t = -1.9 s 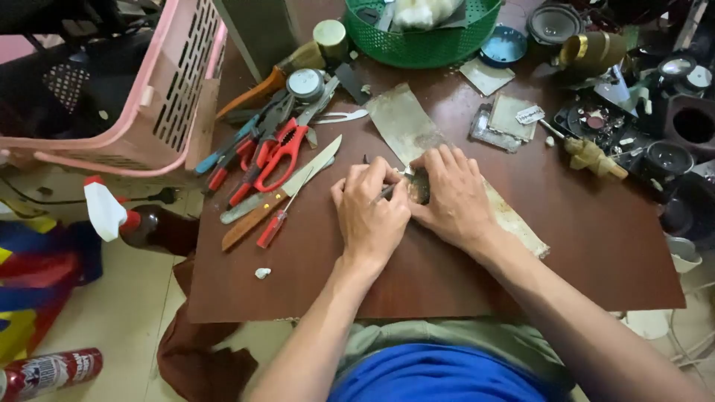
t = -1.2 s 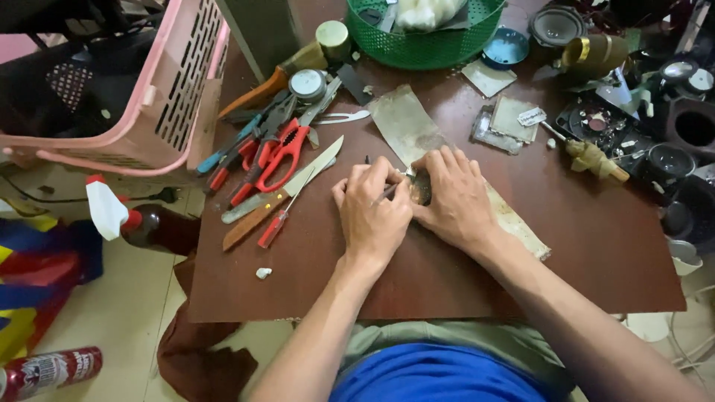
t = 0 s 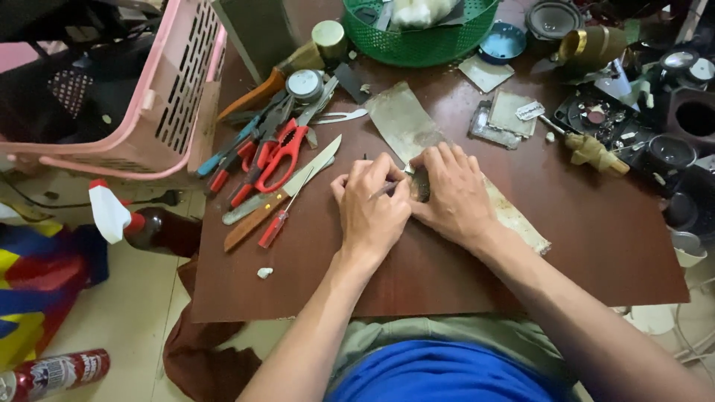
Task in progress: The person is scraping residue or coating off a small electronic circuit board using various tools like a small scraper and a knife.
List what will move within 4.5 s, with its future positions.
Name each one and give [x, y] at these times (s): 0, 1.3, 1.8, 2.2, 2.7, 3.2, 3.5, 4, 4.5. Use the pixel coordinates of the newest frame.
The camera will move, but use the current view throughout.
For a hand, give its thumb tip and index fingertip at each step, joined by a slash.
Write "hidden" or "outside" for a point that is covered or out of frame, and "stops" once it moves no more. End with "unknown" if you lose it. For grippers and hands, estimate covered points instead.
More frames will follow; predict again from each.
metal tweezers: [389, 188] [389, 193] [392, 192] [393, 184] [358, 175] [372, 194] [384, 201] [391, 201] [399, 199]
left hand: [406, 183]/[400, 182] [409, 190]/[405, 190] [409, 188]/[405, 187] [411, 180]/[407, 179] [390, 159]/[377, 170] [398, 187]/[398, 185] [402, 190]/[399, 192] [410, 191]/[404, 193] [412, 193]/[409, 191]
right hand: [402, 200]/[420, 168] [404, 200]/[421, 165] [401, 199]/[421, 165] [403, 201]/[420, 166] [386, 201]/[420, 141] [398, 202]/[413, 158] [404, 199]/[411, 157] [409, 198]/[412, 158] [412, 199]/[413, 159]

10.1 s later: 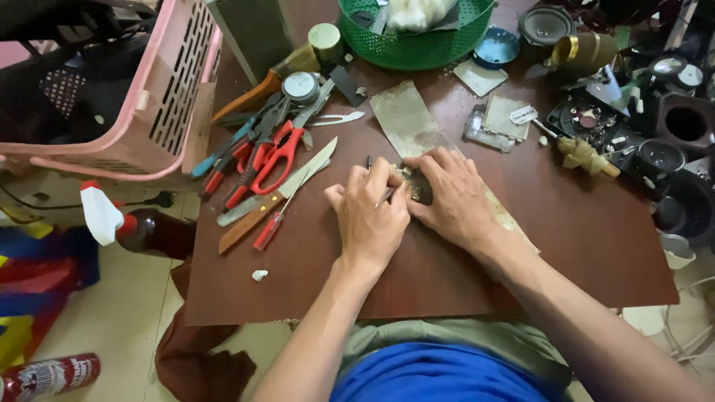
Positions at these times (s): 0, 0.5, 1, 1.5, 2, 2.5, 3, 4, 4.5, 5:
metal tweezers: [387, 197] [390, 195] [393, 194] [393, 193] [393, 191] [352, 190] [377, 191] [376, 183] stops
left hand: [403, 189]/[396, 188] [407, 188]/[399, 186] [405, 188]/[400, 185] [408, 186]/[402, 184] [407, 184]/[401, 182] [386, 174]/[376, 185] [398, 190]/[398, 185] [395, 178]/[390, 181] stops
right hand: [407, 202]/[409, 164] [409, 205]/[409, 164] [405, 207]/[408, 165] [403, 207]/[409, 165] [402, 205]/[408, 164] [392, 206]/[407, 163] [399, 201]/[411, 165] stops

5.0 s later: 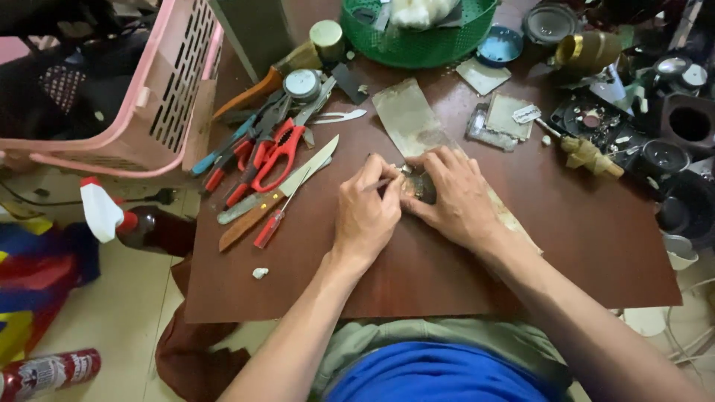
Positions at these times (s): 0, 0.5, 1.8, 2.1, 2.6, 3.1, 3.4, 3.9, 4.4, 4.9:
metal tweezers: [379, 184] [378, 186] [392, 193] [393, 191] [392, 189] [390, 190] stops

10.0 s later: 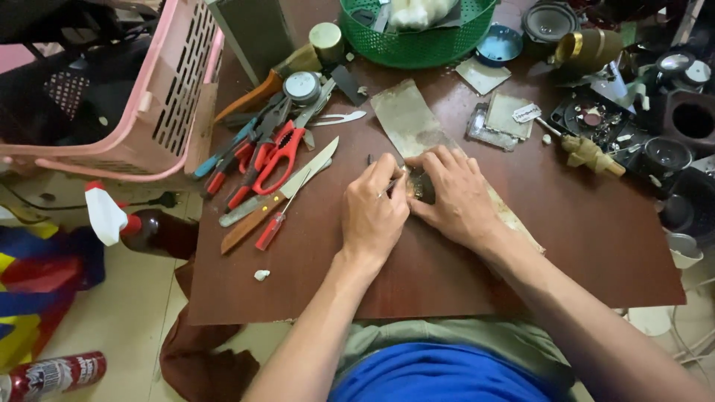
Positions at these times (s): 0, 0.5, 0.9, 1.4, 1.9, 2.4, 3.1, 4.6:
metal tweezers: [391, 186] [390, 192] [389, 191] [384, 188] [381, 192] [395, 200] stops

